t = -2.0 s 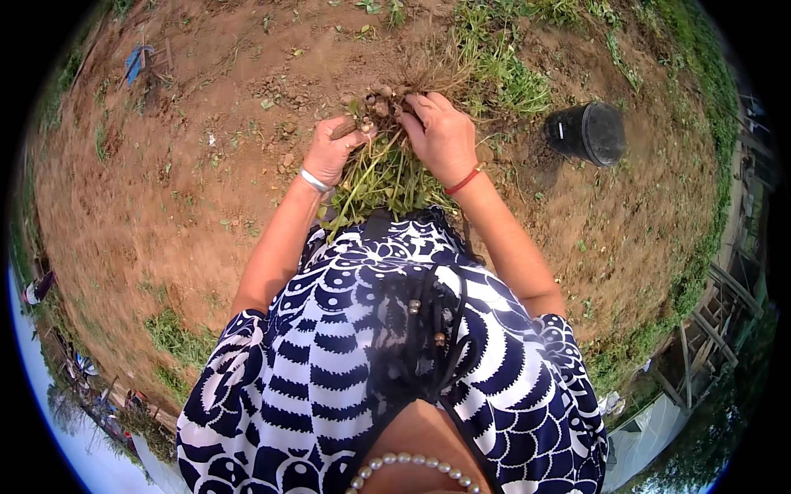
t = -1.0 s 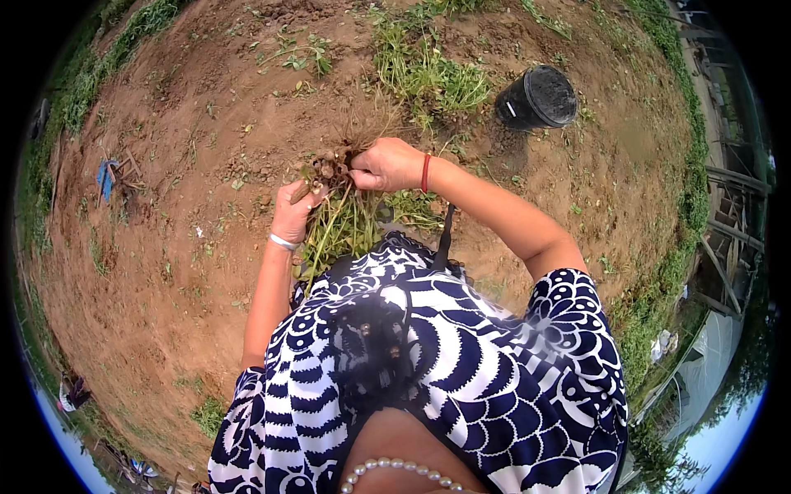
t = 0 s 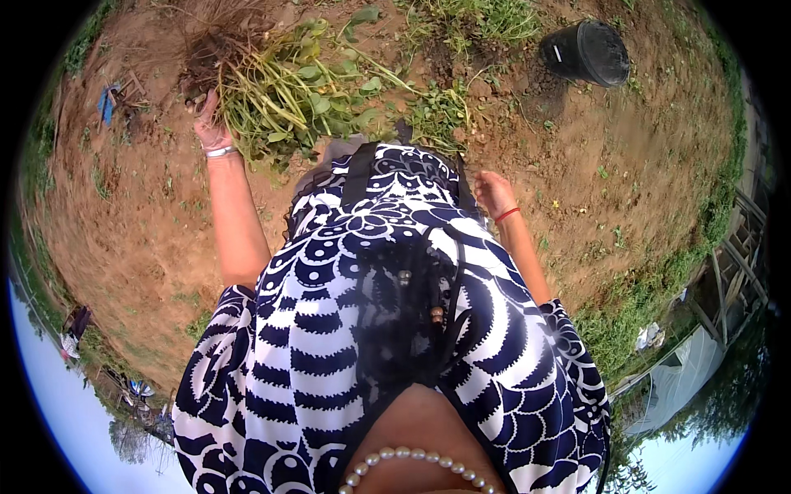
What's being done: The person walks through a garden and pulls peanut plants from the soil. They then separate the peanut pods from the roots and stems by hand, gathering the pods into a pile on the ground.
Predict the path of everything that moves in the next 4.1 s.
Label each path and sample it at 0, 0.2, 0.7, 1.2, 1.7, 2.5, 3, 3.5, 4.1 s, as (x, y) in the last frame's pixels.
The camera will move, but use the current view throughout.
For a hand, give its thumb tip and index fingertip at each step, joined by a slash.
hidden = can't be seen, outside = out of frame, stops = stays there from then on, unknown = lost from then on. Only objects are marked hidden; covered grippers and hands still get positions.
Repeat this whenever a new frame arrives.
peanut plant bunch with roots and pods: (274, 89) (243, 98) (231, 125) (238, 156) (249, 148) (258, 107) (275, 104) (289, 95) (339, 100)
left hand: (210, 100)/(211, 85) (179, 118)/(185, 103) (178, 145)/(183, 135) (201, 161)/(202, 163) (218, 137)/(218, 140) (238, 85)/(234, 88) (275, 79)/(275, 75) (297, 69)/(292, 61) (353, 91)/(357, 69)
right hand: (482, 169)/(476, 174) (475, 176)/(470, 178) (460, 168)/(455, 170) (446, 164)/(443, 166) (622, 115)/(611, 111) (381, 275)/(377, 280) (330, 320)/(329, 320) (288, 298)/(291, 301) (285, 279)/(282, 281)

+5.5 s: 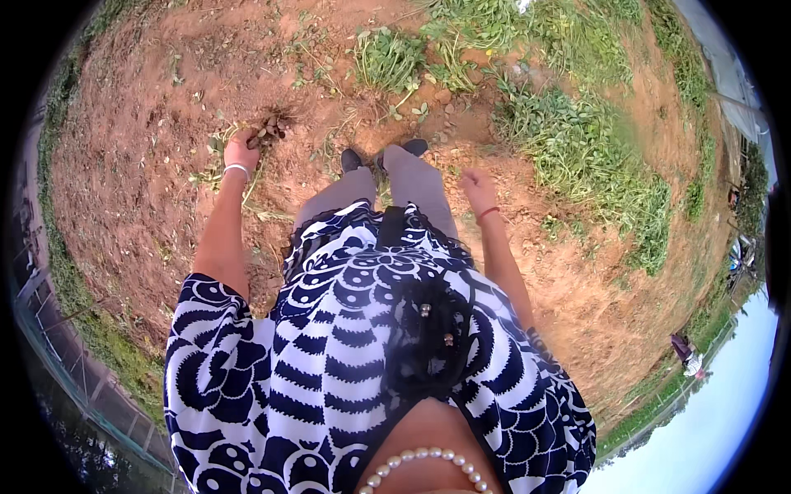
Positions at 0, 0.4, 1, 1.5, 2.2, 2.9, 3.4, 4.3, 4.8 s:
peanut plant bunch with roots and pods: (251, 138) (326, 37) (378, 51) (370, 56) (264, 51) (201, 191) (237, 160) (319, 107) (407, 70)
leafy green peanut plant bundle: (452, 68) (452, 68) (452, 68) (439, 76) (445, 187) (398, 56) (404, 65) (507, 146) (551, 123)
small bushy peanut plant: (388, 59) (388, 59) (388, 59) (375, 68) hidden hidden hidden hidden hidden
left hand: (258, 150)/(258, 139) (324, 66)/(336, 62) (374, 77)/(378, 77) (359, 78)/(365, 78) (256, 48)/(250, 49) (199, 209)/(195, 206) (213, 183)/(208, 181) (313, 112)/(303, 108) (398, 74)/(385, 64)
right hand: (465, 179)/(464, 172) (444, 157)/(441, 153) (380, 122)/(383, 118) (455, 92)/(464, 82) (463, 210)/(463, 217) (386, 79)/(398, 78) (393, 91)/(398, 92) (474, 173)/(477, 176) (524, 145)/(525, 154)

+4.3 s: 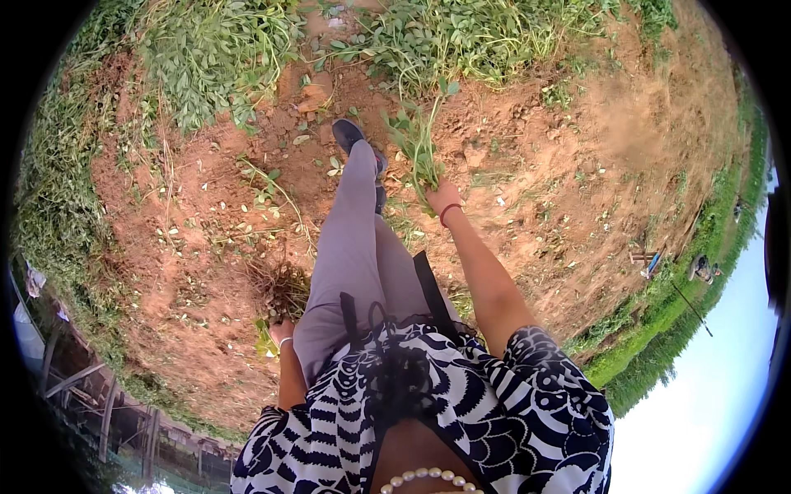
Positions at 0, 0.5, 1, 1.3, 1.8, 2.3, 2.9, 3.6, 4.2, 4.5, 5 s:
peanut plant bunch with roots and pods: (282, 303) (271, 219) (301, 251) (300, 280) (305, 258) (296, 270) (297, 260) (295, 271) (302, 285) (308, 295) (306, 288)
leafy green peanut plant bundle: (418, 142) (417, 45) (406, 42) (407, 49) (473, 31) (455, 45) (483, 33) (525, 53) (505, 48) (436, 63) (396, 41)
left hand: (285, 315)/(278, 317) (271, 245)/(256, 248) (305, 275)/(294, 277) (314, 300)/(308, 306) (315, 274)/(304, 284) (314, 289)/(306, 293) (315, 286)/(306, 297) (318, 282)/(302, 291) (333, 304)/(317, 313) (332, 305)/(315, 312) (335, 312)/(319, 319)
right hand: (428, 189)/(434, 183) (432, 99)/(446, 100) (405, 83)/(444, 63) (415, 77)/(438, 58) (483, 71)/(496, 62) (481, 65)/(490, 54) (492, 86)/(493, 74) (530, 65)/(560, 69) (509, 89)/(513, 79) (444, 93)/(442, 78) (434, 36)/(439, 32)

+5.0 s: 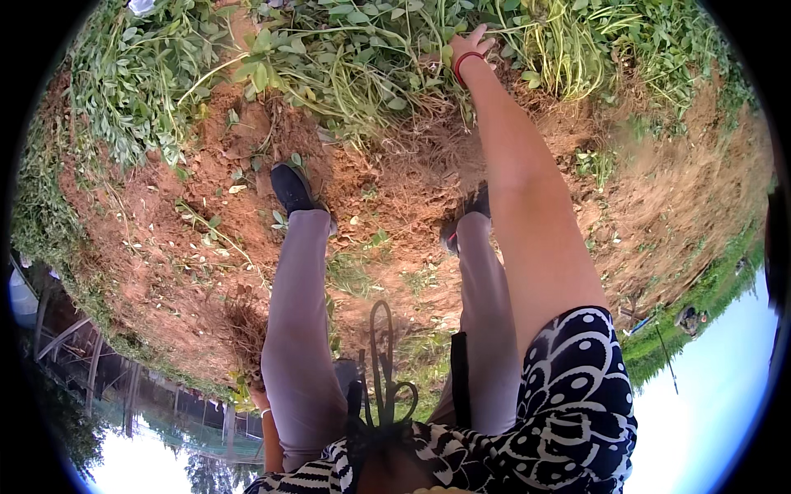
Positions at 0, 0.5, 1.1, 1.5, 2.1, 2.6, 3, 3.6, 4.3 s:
peanut plant bunch with roots and pods: (247, 346) (250, 328) (259, 336) (257, 334) (261, 334) (258, 332) (254, 324) (235, 346) (134, 364)
leafy green peanut plant bundle: (365, 62) (342, 94) (270, 154) (288, 142) (308, 137) (317, 128) (292, 154) (641, 166) (495, 407)
left hand: (272, 376)/(258, 377) (274, 368)/(259, 367) (278, 371)/(267, 372) (271, 374)/(260, 372) (277, 372)/(262, 368) (277, 370)/(265, 364) (275, 366)/(264, 361) (244, 374)/(240, 368) (146, 371)/(117, 353)
right hand: (442, 47)/(453, 40) (368, 111)/(388, 93) (314, 185)/(313, 159) (312, 151)/(324, 115) (335, 147)/(359, 115) (353, 122)/(391, 92) (316, 185)/(322, 142) (636, 248)/(667, 250) (460, 432)/(473, 429)

